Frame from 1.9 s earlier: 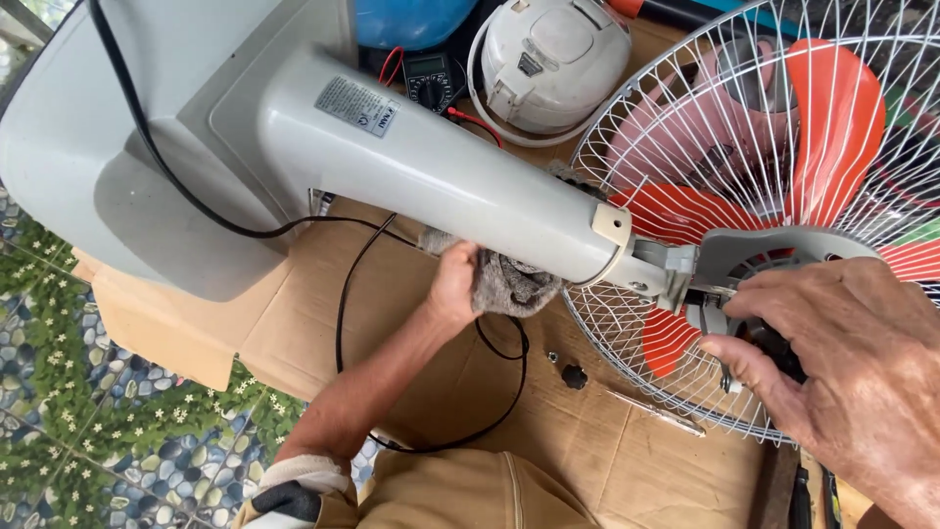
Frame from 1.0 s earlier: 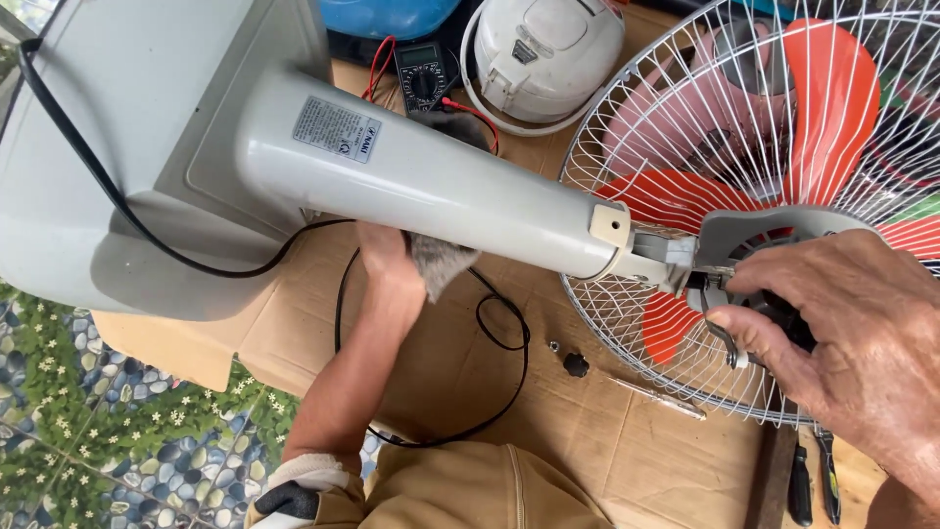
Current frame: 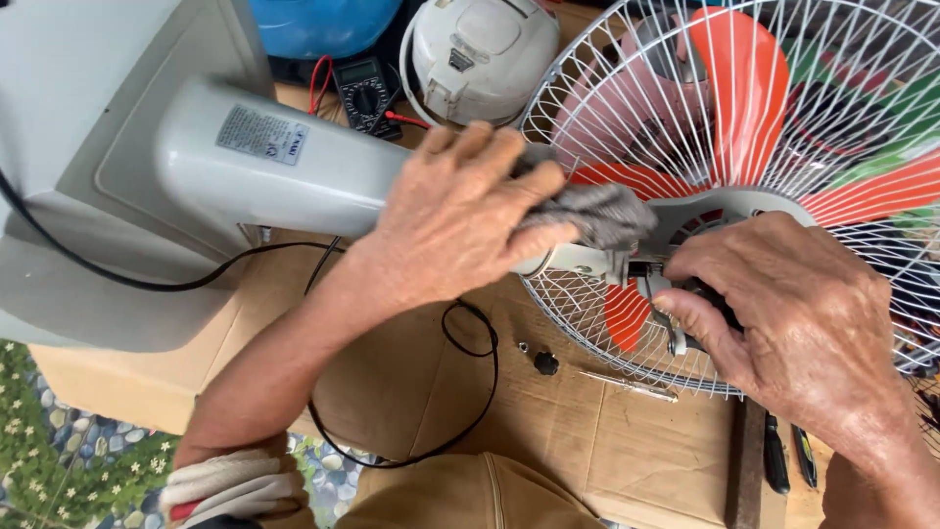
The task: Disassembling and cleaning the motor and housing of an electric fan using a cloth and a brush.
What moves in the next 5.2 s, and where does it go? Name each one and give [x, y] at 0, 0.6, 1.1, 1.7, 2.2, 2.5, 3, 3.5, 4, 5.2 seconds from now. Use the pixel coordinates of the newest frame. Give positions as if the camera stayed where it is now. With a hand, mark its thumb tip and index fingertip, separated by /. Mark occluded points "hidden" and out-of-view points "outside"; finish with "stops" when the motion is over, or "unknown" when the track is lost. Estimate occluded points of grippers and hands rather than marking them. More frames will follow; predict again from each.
grey cloth: [595, 213] [387, 98] [619, 195] [615, 217] [740, 185] [898, 181] [819, 337] [827, 339] [611, 352] [739, 224]
left hand: [572, 235]/[538, 178] [372, 110]/[302, 101] [648, 286]/[640, 256] [596, 308]/[621, 285] [715, 279]/[742, 194] [792, 309]/[890, 223] [582, 280]/[602, 198] [576, 276]/[617, 192] [573, 283]/[613, 197] [578, 287]/[609, 190]
right hand: [656, 288]/[675, 277] [705, 261]/[690, 248] [693, 270]/[737, 205] [670, 281]/[692, 221] [718, 290]/[738, 203] [803, 209]/[839, 176] [832, 361]/[844, 353] [789, 378]/[853, 354] [622, 366]/[650, 346] [834, 210]/[754, 175]

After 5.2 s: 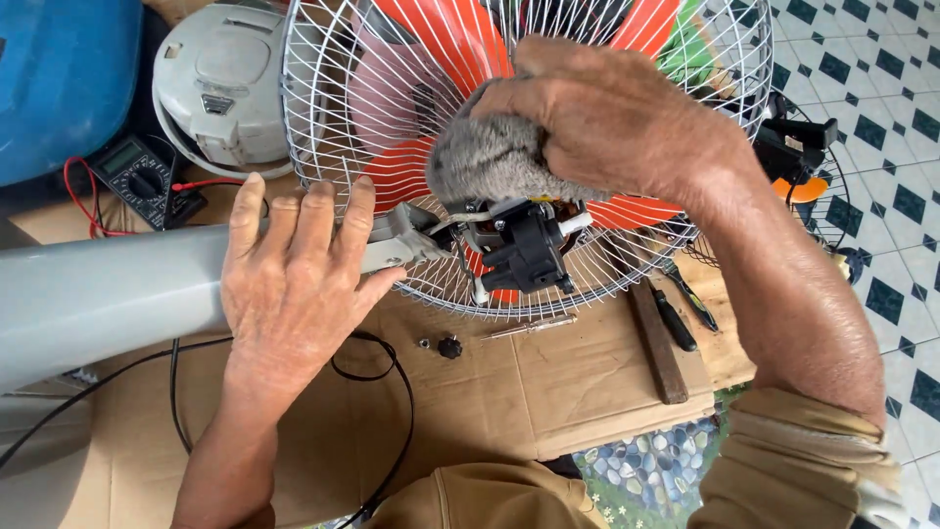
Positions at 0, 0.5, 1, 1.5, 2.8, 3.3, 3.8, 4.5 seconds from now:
grey cloth: [492, 159] [786, 303] [765, 320] [777, 322] [767, 313] stops
black-handled paintbrush: [686, 292] [686, 292] [686, 292] [686, 292] [652, 325] [673, 308] [698, 335] [735, 237]
left hand: [403, 277]/[357, 182] [432, 266]/[368, 179] [443, 279]/[389, 186] [453, 303]/[407, 222] [398, 277]/[332, 205] [400, 273]/[331, 201] stops
right hand: [553, 112]/[479, 110] [792, 314]/[774, 263] [782, 345]/[801, 325] [704, 314]/[714, 302] [667, 384]/[707, 368] [741, 384]/[738, 385] [787, 372]/[756, 379] [798, 253]/[784, 270]

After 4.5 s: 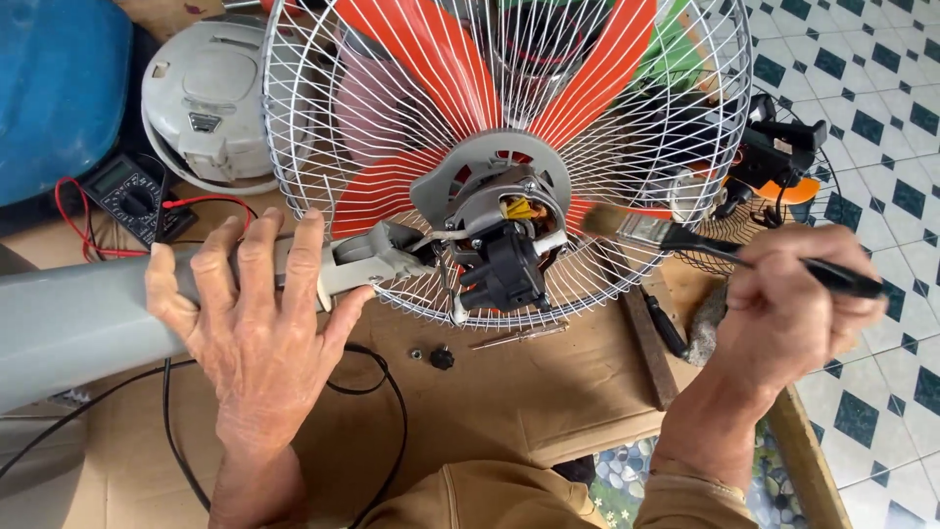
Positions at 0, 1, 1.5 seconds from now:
black-handled paintbrush: [712, 247] [665, 323] [662, 330]
right hand: [779, 261]/[765, 278] [799, 345]/[790, 358] [699, 389]/[698, 378]

